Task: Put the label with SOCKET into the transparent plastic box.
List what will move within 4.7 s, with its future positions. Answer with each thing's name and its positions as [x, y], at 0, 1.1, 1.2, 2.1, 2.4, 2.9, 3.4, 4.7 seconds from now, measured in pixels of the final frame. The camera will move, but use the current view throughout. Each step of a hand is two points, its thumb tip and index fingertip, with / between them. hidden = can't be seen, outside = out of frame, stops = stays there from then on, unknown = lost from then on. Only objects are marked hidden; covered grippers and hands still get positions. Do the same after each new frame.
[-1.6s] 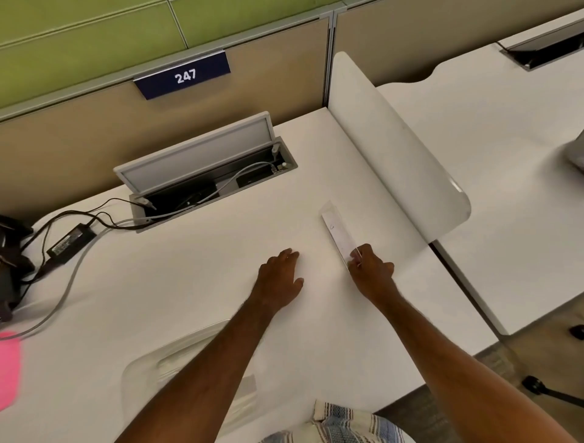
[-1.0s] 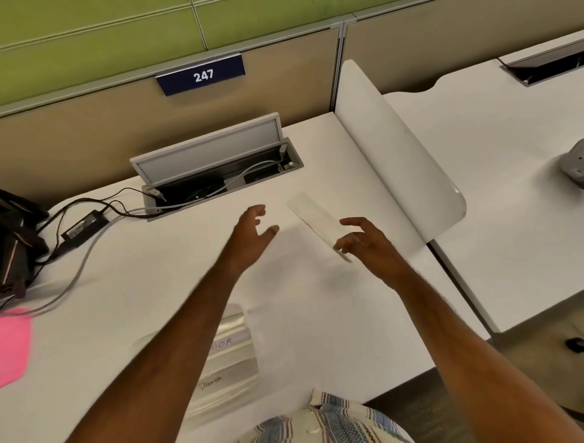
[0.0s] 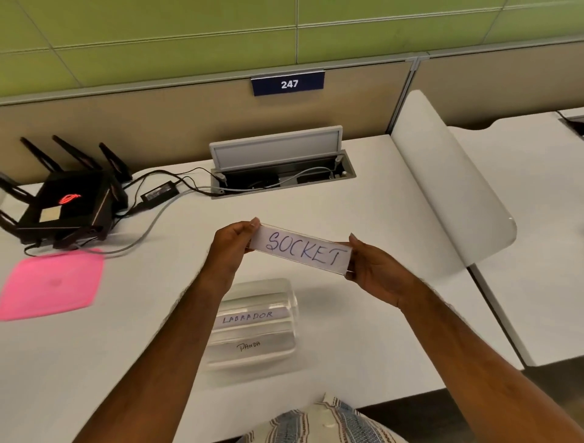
SOCKET label in clear holder: [302, 248] [216, 283] [213, 285] [209, 313] [218, 320] [228, 321] [231, 323] [211, 298]
left hand: [255, 220]/[263, 228] [177, 275]/[186, 268] [174, 276]/[182, 269] [183, 305]/[183, 295] [193, 315]/[190, 305] [205, 319]/[201, 312] [206, 318]/[200, 318] [184, 299]/[190, 307]
right hand: [350, 236]/[328, 245] [288, 266]/[276, 267] [288, 267]/[276, 269] [279, 291]/[275, 285] [280, 304]/[277, 290] [282, 306]/[281, 295] [278, 308]/[279, 300] [285, 282]/[289, 280]

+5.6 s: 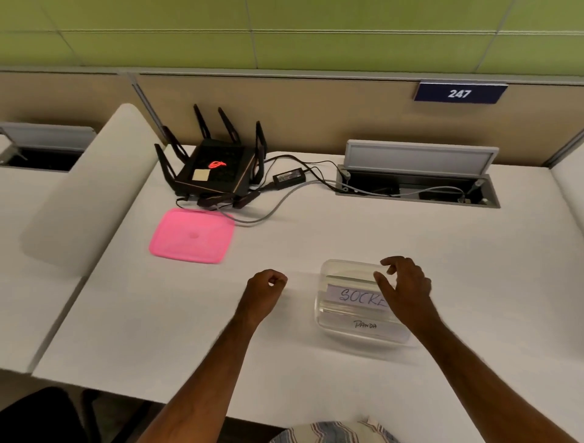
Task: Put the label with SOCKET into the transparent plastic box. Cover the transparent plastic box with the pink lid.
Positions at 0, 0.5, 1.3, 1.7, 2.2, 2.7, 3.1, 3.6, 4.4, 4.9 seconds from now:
pink plastic lid: [193, 236] [193, 236] [196, 236] [196, 236] [192, 252] [209, 250] [260, 250] [332, 243] [377, 275] [369, 297]
left hand: [282, 282]/[285, 283] [219, 266]/[219, 265] [170, 235]/[153, 230] [175, 235]/[157, 231] [158, 251]/[144, 248] [163, 251]/[150, 240] [210, 249]/[206, 234] [279, 235]/[274, 218] [326, 270]/[320, 261] [319, 293]/[317, 283]
right hand: [379, 277]/[383, 267] [289, 247]/[288, 243] [224, 250]/[235, 238] [218, 248]/[232, 240] [221, 253]/[233, 247] [255, 268]/[260, 246] [312, 270]/[316, 254] [398, 275]/[394, 256] [440, 294]/[443, 280] [425, 315]/[428, 304]

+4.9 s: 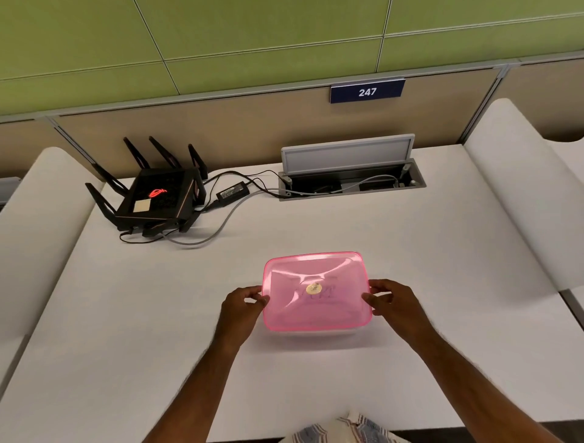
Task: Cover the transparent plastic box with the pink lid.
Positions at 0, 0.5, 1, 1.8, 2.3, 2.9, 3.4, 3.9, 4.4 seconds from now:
left hand: [266, 298]/[263, 289] [267, 298]/[266, 291] [267, 301]/[264, 291] [271, 266]/[273, 267] [274, 268]/[274, 264] [273, 267]/[273, 263] [272, 266]/[273, 263] [273, 266]/[274, 263] [273, 307]/[263, 326]
right hand: [364, 297]/[366, 286] [361, 302]/[368, 290] [364, 293]/[369, 286] [356, 255]/[354, 263] [356, 257]/[354, 264] [357, 257]/[360, 260] [364, 276]/[357, 282] stops

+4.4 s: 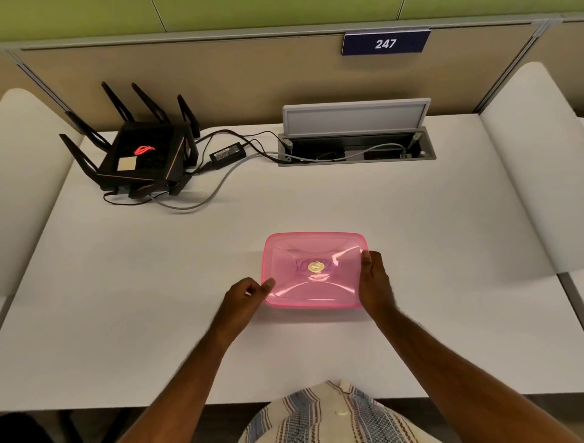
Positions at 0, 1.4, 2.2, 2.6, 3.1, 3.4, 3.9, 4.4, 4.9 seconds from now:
left hand: [270, 280]/[259, 297] [266, 273]/[257, 303] [274, 230]/[282, 237] [293, 228]/[294, 232] [317, 230]/[309, 236] [306, 234]/[302, 223] [297, 294]/[269, 270] [304, 301]/[279, 269] [269, 251]/[270, 243]
right hand: [367, 252]/[360, 258] [368, 251]/[362, 256] [359, 229]/[356, 244] [340, 230]/[342, 236] [326, 227]/[333, 238] [342, 232]/[350, 221] [342, 292]/[361, 271] [338, 300]/[356, 275] [362, 244]/[354, 253]

